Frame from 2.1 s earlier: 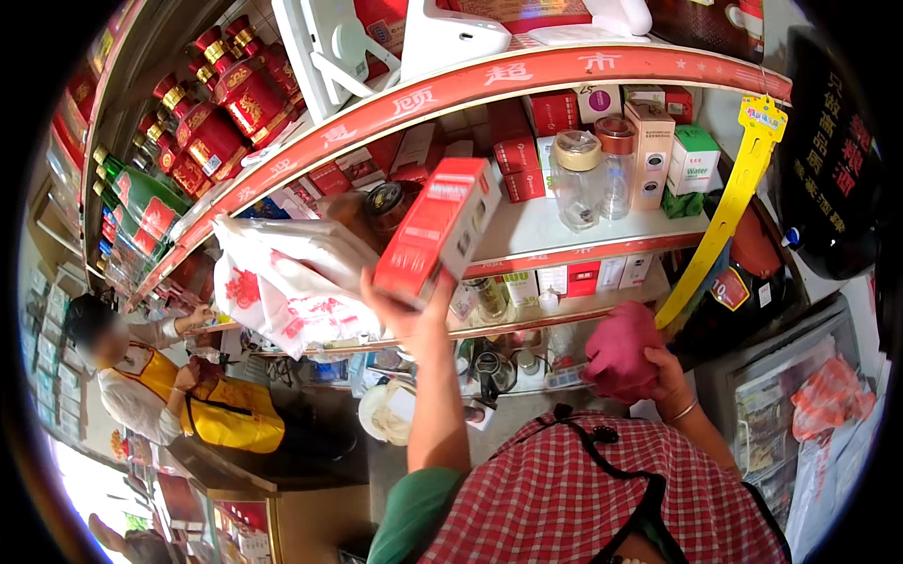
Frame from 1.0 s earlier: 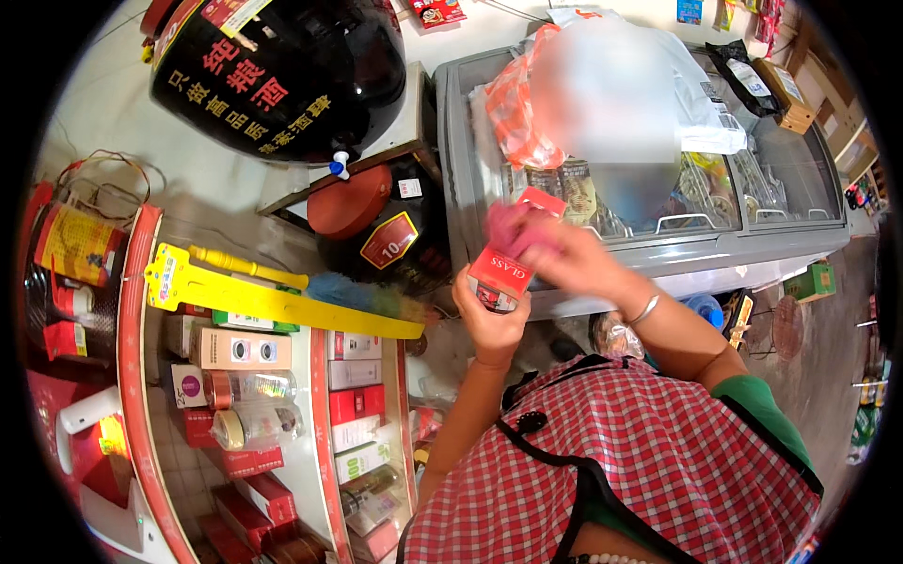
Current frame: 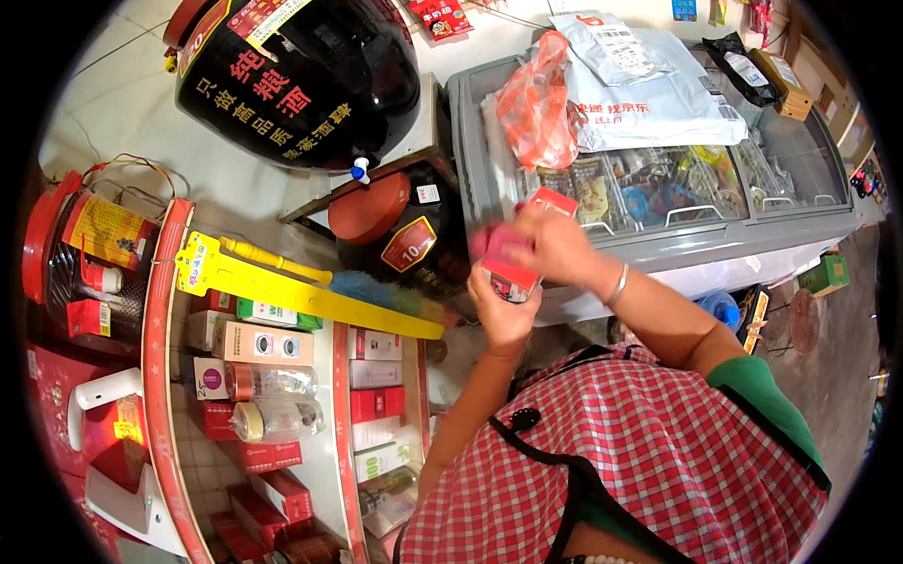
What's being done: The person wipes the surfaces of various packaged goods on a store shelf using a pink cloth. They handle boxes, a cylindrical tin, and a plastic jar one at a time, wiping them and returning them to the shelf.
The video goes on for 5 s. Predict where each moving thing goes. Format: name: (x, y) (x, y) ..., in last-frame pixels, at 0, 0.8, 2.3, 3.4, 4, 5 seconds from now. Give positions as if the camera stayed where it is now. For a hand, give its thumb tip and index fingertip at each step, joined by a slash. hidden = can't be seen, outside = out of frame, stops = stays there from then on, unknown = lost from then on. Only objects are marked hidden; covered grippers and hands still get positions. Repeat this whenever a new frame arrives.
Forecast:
pink cloth: (499, 243) (585, 174) (565, 189) (561, 174) (525, 184) (548, 207)
left hand: (536, 285)/(481, 256) (518, 272)/(471, 253) (477, 273)/(503, 266) (480, 268)/(511, 266) (480, 276)/(520, 271) (479, 289)/(508, 280)
right hand: (511, 255)/(507, 233) (585, 183)/(586, 172) (563, 201)/(570, 177) (562, 165)/(564, 157) (528, 203)/(528, 185) (521, 198)/(518, 190)

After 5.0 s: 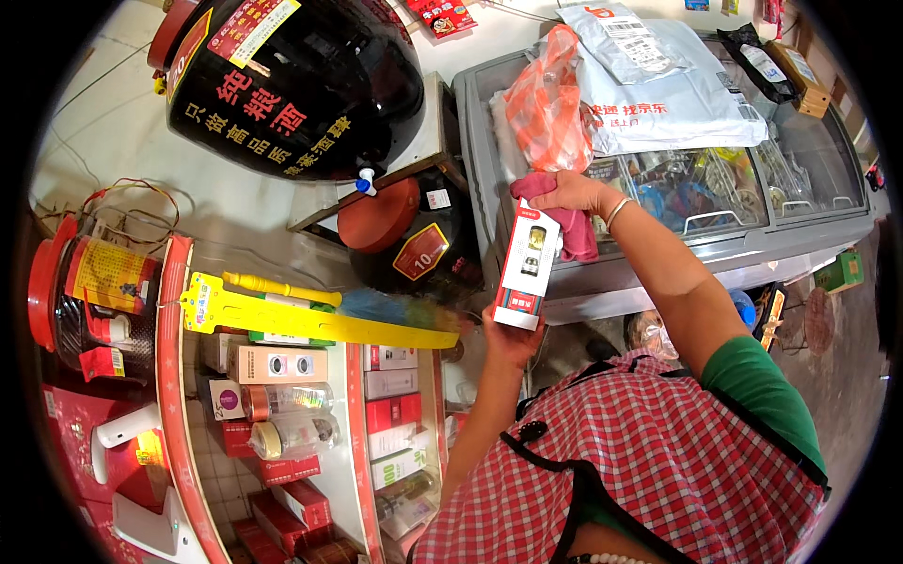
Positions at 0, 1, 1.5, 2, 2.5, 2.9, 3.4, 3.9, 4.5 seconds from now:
pink cloth: (562, 214) (572, 155) (540, 172) (516, 200) (515, 200) (520, 225) (518, 192) (585, 195) (596, 303)
red and white box marked GLASS: (528, 264) (549, 225) (540, 219) (539, 235) (537, 233) (523, 236) (525, 229) (522, 228) (500, 243)
left hand: (492, 299)/(521, 289) (563, 209)/(511, 134) (564, 248)/(482, 183) (570, 238)/(472, 192) (571, 236)/(471, 193) (570, 243)/(477, 196) (560, 240)/(471, 198) (540, 256)/(482, 209) (510, 274)/(451, 227)
right hand: (533, 206)/(530, 196) (556, 162)/(555, 136) (539, 194)/(535, 154) (535, 225)/(522, 199) (534, 212)/(522, 190) (547, 249)/(529, 226) (531, 210)/(524, 190) (589, 204)/(591, 186) (583, 260)/(569, 270)

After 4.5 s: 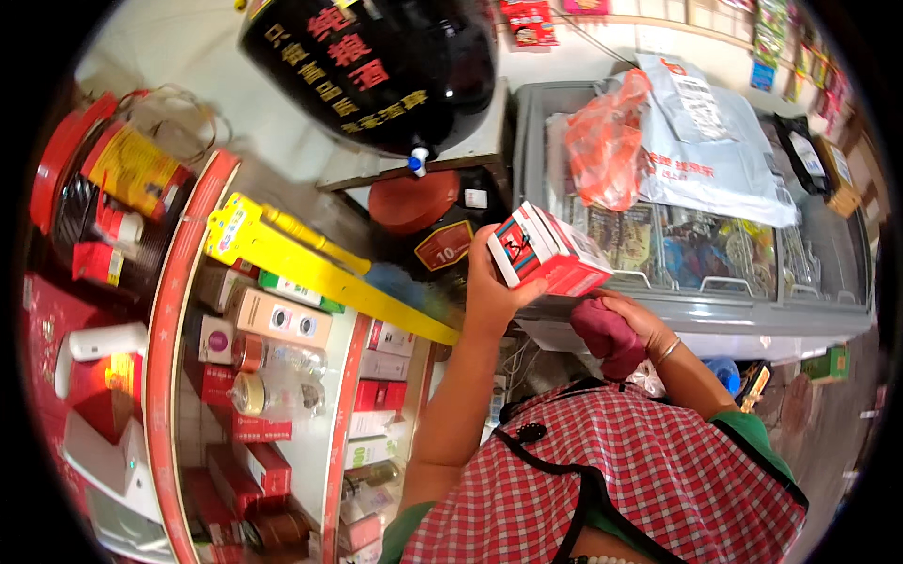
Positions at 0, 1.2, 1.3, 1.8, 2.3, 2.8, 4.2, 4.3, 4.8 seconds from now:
pink cloth: (608, 336) (442, 464) (436, 466) (430, 442) (470, 397) (471, 405) (470, 393) (462, 397) (472, 403)
red and white box marked GLASS: (547, 254) (388, 548) (382, 553) (241, 534) (209, 443) (224, 418) (212, 431) stops
left hand: (550, 286)/(504, 226) outside outside (281, 529)/(267, 546) (212, 403)/(191, 434) (206, 427)/(202, 423) (353, 423)/(353, 418) (347, 435)/(344, 431) (282, 467)/(268, 480)
right hand: (608, 293)/(590, 298) (400, 473)/(383, 471) (395, 475)/(378, 471) (396, 428)/(376, 428) (444, 376)/(424, 369) (446, 382)/(431, 376) (448, 366)/(441, 375) (446, 382)/(436, 383) (460, 393)/(444, 389)

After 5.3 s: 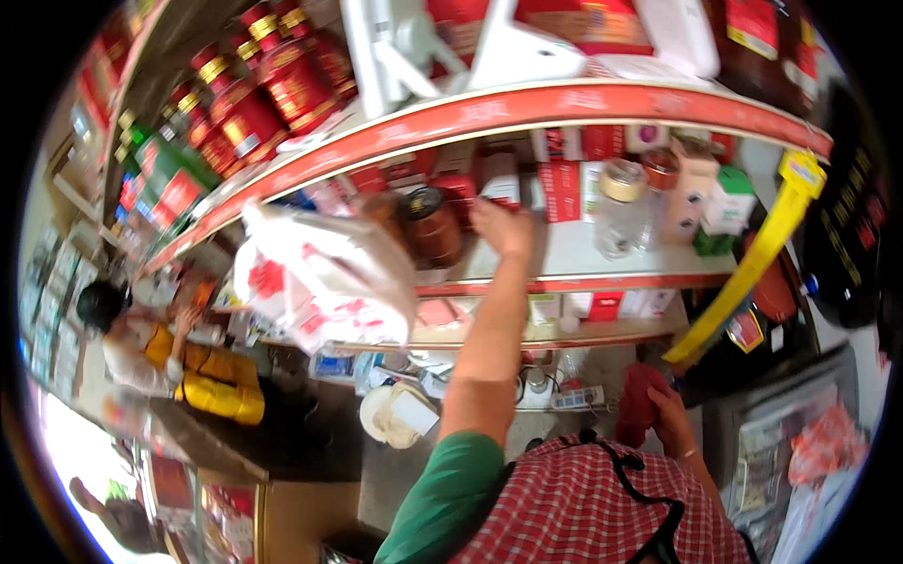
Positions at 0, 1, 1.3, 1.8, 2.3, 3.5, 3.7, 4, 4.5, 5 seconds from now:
pink cloth: (641, 400) (626, 384) (624, 371) (619, 360) (639, 385) (776, 450) (779, 458) (751, 485) (780, 478) (765, 475)
red box with white panels: (499, 183) (506, 229) (508, 227) (501, 229) (511, 316) (769, 455) (764, 450) (771, 453) (766, 451) (772, 456)
left hand: (521, 211)/(478, 200) (537, 255)/(472, 243) (543, 250)/(472, 250) (516, 253)/(469, 256) (479, 363)/(445, 324) (724, 455)/(752, 413) (719, 457)/(745, 412) (724, 457)/(748, 412) (721, 454)/(745, 411) (729, 459)/(753, 412)
right hand: (651, 389)/(644, 374) (634, 372)/(624, 360) (638, 357)/(628, 348) (663, 344)/(646, 329) (670, 347)/(651, 343) (749, 448)/(770, 433) (774, 441)/(778, 437) (783, 458)/(776, 459) (772, 474)/(779, 476) (782, 454)/(786, 457)

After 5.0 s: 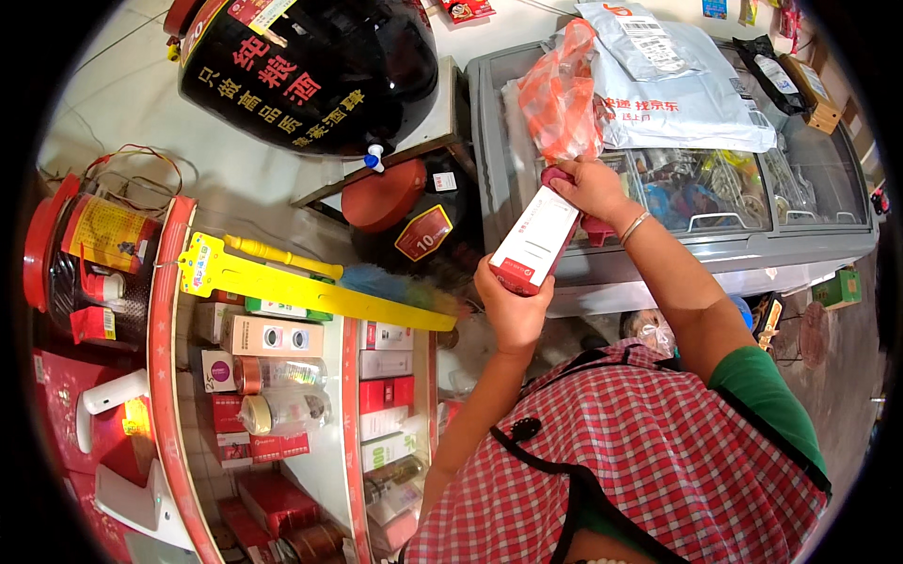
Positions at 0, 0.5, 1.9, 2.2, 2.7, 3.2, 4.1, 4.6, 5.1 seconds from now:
pink cloth: (578, 204) (499, 272) (555, 186) (516, 244) (583, 218) (566, 235) (568, 216) (581, 209) (516, 237)
red box with white panels: (538, 235) (540, 226) (522, 248) (532, 231) (531, 235) (531, 239) (532, 233) (511, 233) (523, 230)
left hand: (546, 277)/(492, 255) (555, 274)/(503, 246) (472, 268)/(498, 262) (471, 266)/(496, 258) (486, 260)/(500, 256) (489, 275)/(519, 267) (493, 275)/(526, 268) (488, 273)/(499, 270) (487, 276)/(517, 270)
right hand: (554, 185)/(560, 174) (513, 284)/(508, 268) (538, 217)/(536, 200) (507, 276)/(500, 259) (575, 156)/(578, 153) (532, 225)/(523, 201) (540, 170)/(540, 156) (584, 141)/(589, 145) (518, 257)/(513, 237)

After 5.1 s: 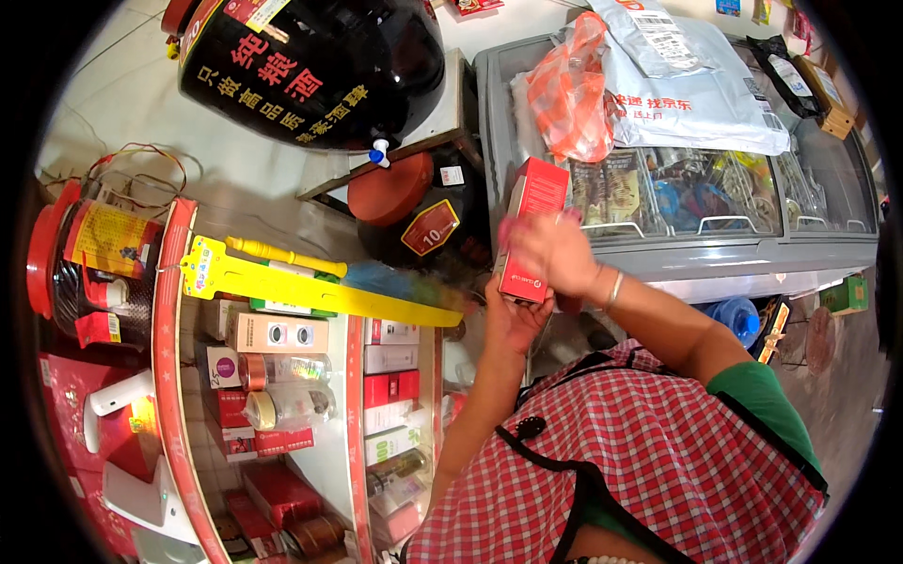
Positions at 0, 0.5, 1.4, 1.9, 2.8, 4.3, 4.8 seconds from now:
pink cloth: (525, 234) (581, 208) (602, 156) (586, 161) (550, 193) (513, 360) (427, 444)
red box with white panels: (533, 226) (532, 246) (555, 179) (554, 180) (538, 172) (455, 407) (358, 527)
left hand: (495, 271)/(526, 266) (496, 281)/(525, 274) (559, 202)/(513, 122) (575, 204)/(494, 146) (575, 207)/(491, 146) (459, 477)/(410, 447) outside
right hand: (527, 254)/(522, 234) (532, 175)/(531, 175) (589, 136)/(581, 120) (562, 158)/(556, 137) (563, 220)/(542, 194) (474, 340)/(456, 342) (377, 437)/(366, 435)

